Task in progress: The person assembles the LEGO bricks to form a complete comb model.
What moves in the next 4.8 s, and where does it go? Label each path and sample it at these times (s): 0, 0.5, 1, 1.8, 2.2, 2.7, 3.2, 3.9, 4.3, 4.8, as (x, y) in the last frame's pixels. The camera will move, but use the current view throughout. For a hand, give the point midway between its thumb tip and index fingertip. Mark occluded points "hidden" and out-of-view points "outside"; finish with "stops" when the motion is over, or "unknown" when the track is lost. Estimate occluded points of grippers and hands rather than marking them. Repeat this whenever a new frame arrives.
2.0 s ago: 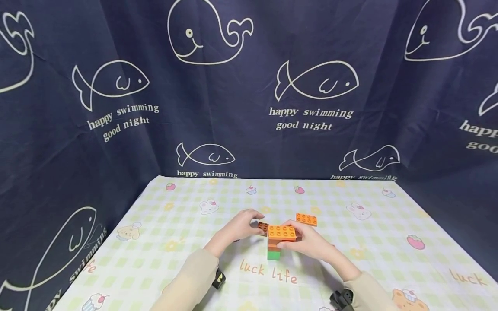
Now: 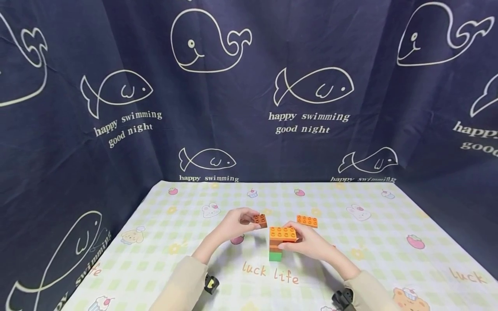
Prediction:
brown square brick: (260, 221) (264, 218) (270, 222) (275, 226) stops
left hand: (265, 221) (267, 219) (274, 222) (280, 226) (281, 227) (281, 229) stops
right hand: (284, 240) (284, 240) (284, 240) (284, 241) (284, 241) (284, 241) (284, 242) (284, 242) (283, 239) (299, 237)

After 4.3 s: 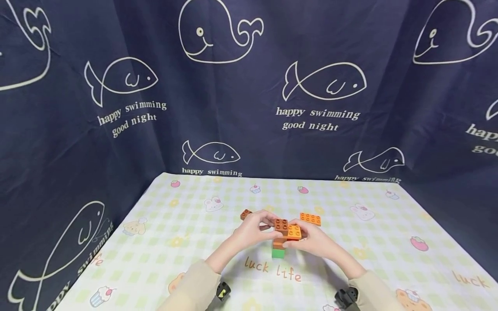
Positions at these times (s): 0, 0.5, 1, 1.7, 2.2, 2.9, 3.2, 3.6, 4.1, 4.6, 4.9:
orange flat plate: hidden (327, 251) (327, 251) (327, 251) (327, 249) (328, 248) (329, 242) (327, 233) (321, 222) (307, 217) (298, 217)
right hand: (289, 238) (304, 236) (318, 234) (330, 243) (330, 248) (331, 251) (331, 246) (330, 236) (324, 224) (309, 218) (300, 217)

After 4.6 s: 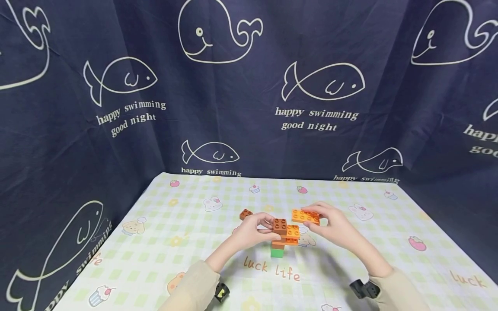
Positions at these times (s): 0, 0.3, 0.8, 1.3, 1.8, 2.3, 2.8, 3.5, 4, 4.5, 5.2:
orange flat plate: (306, 217) (297, 216) (289, 220) stops
left hand: (283, 231) (283, 231) (283, 231) (284, 232) (284, 232) (284, 232) (283, 232) (283, 232) (283, 232) (283, 231) (261, 214)
right hand: (307, 217) (299, 217) (291, 221) (290, 224) (290, 225) (291, 226) (289, 226) (290, 233) stops

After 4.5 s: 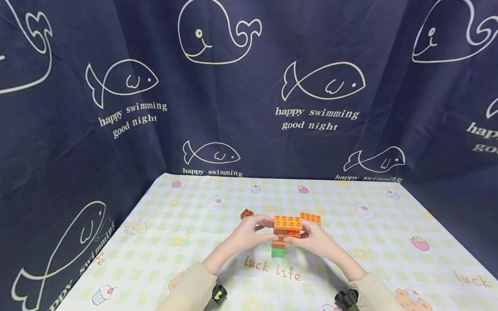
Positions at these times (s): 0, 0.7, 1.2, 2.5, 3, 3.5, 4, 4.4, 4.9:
brown square brick: (247, 214) (247, 214) (247, 214) (246, 215) (248, 215) (255, 214) (260, 211) (264, 206) (274, 210)
left hand: (283, 231) (261, 213) (258, 210) (252, 218) (253, 216) (259, 215) (264, 211) (267, 203) (278, 209)

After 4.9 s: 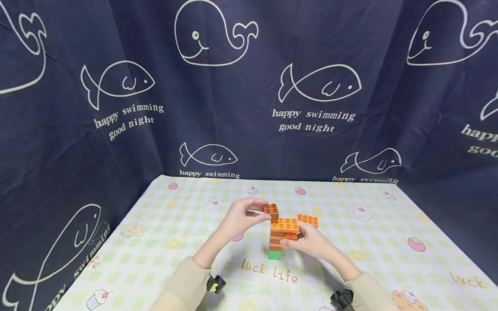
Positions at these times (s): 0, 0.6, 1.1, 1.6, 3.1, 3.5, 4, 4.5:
brown square brick: (271, 212) (277, 217) stops
left hand: (274, 211) (281, 217) (283, 220) stops
right hand: (286, 236) (286, 236) (286, 237) (286, 236) (286, 237) (287, 236) (303, 228) (311, 218)

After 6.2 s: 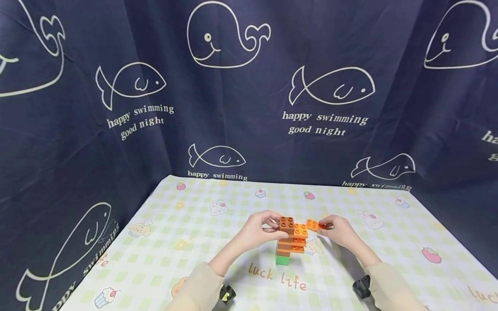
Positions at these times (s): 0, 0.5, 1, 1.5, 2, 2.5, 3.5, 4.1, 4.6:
orange flat plate: (317, 225) (318, 228) (318, 225) (319, 218) (316, 212) (309, 211) (295, 221) stops
right hand: (324, 229) (324, 231) (324, 228) (325, 220) (322, 212) (313, 212) (300, 221) (298, 224) (299, 226)

